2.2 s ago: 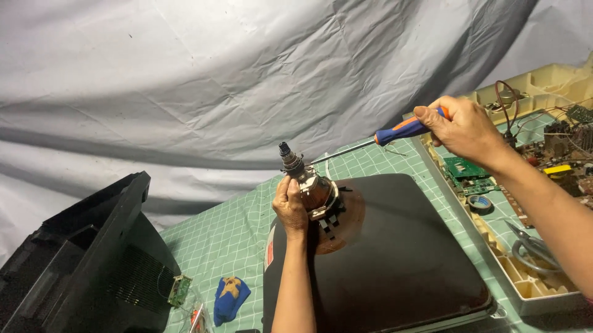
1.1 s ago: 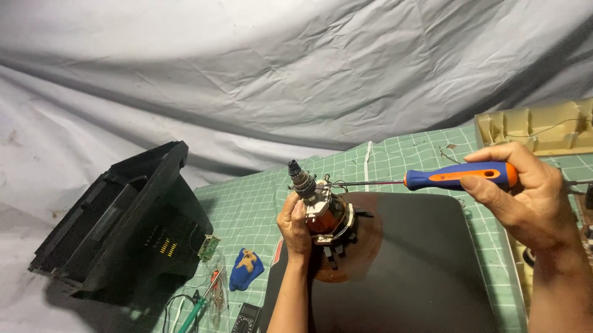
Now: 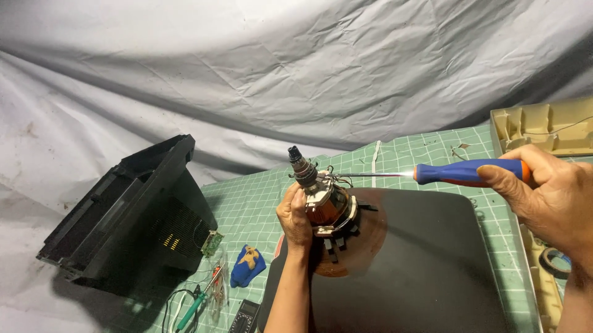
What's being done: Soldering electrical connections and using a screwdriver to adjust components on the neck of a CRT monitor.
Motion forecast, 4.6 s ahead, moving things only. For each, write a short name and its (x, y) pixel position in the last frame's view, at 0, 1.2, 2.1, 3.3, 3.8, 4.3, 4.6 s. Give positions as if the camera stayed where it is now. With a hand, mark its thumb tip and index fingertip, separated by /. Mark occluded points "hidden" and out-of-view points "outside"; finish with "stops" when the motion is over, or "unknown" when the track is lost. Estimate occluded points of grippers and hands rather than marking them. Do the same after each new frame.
right hand: (482, 170)/(499, 175) (481, 162)/(496, 179) (485, 168)/(501, 172) (481, 165)/(489, 168) (485, 186)/(489, 150) (485, 176)/(490, 139) (484, 181)/(496, 148)

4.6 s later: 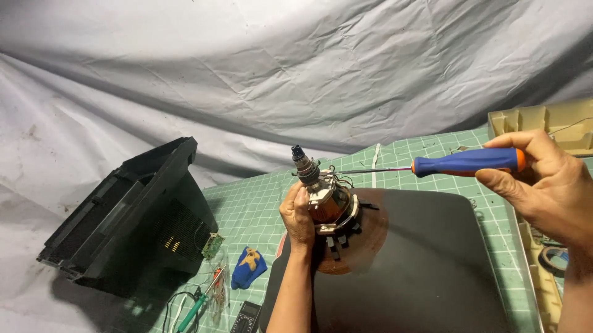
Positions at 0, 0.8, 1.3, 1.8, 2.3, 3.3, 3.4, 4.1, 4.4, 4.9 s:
right hand: (483, 179)/(493, 148) (485, 178)/(494, 144) (479, 165)/(495, 153) (478, 166)/(484, 151) (486, 191)/(487, 153) (476, 170)/(479, 149) (481, 182)/(485, 151) (485, 178)/(488, 161) (485, 157)/(507, 193) (488, 191)/(484, 153)

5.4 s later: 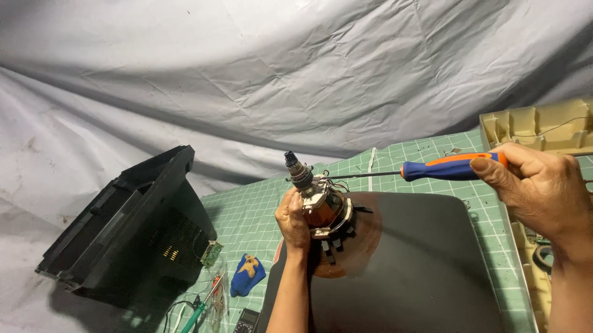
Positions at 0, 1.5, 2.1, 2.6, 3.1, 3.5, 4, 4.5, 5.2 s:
right hand: (472, 165)/(498, 187) (468, 185)/(462, 155) (468, 186)/(467, 153) (471, 185)/(467, 159) (474, 189)/(469, 156) (470, 159)/(496, 193) (469, 192)/(473, 153) (476, 187)/(475, 152) (471, 176)/(484, 189)

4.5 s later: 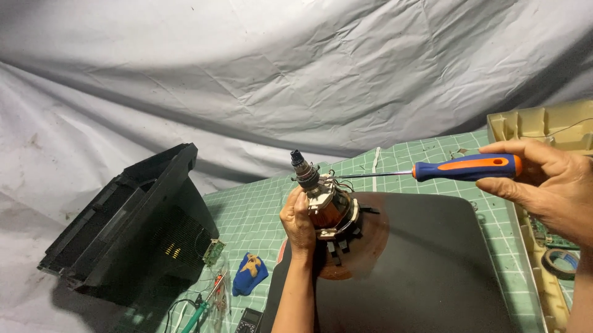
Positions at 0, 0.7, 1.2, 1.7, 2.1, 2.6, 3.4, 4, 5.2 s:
right hand: (487, 187)/(485, 151) (481, 176)/(494, 189) (483, 188)/(484, 149) (489, 183)/(489, 146) (482, 170)/(488, 153) (483, 156)/(501, 174) (483, 184)/(484, 145) (479, 171)/(492, 168) (480, 182)/(488, 145)

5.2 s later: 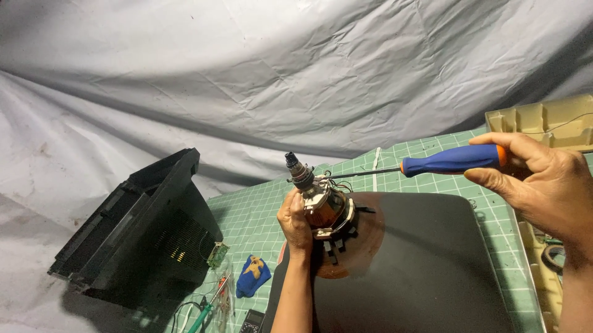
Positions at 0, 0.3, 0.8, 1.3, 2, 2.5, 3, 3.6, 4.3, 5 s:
right hand: (472, 178)/(478, 142) (469, 172)/(478, 151) (467, 176)/(473, 144) (471, 180)/(476, 145) (469, 168)/(490, 172) (483, 195)/(475, 152) (480, 174)/(476, 139) (476, 155)/(494, 162) (476, 182)/(468, 147) (469, 173)/(476, 142)

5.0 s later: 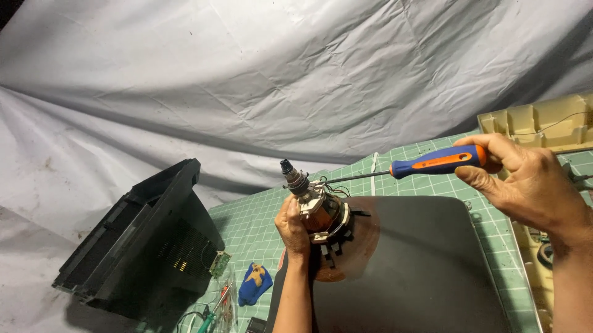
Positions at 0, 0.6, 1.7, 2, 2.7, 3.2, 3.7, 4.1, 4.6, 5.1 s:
blue and orange screwdriver: (401, 168) (402, 169) (405, 173) (407, 175) stops
right hand: (457, 175)/(462, 146) (456, 168)/(475, 164) (460, 170)/(466, 146) (462, 186)/(464, 154) (464, 186)/(461, 158) (463, 188)/(462, 156) (458, 177)/(458, 148) (457, 179)/(457, 152) (460, 183)/(460, 151) (465, 185)/(460, 151)

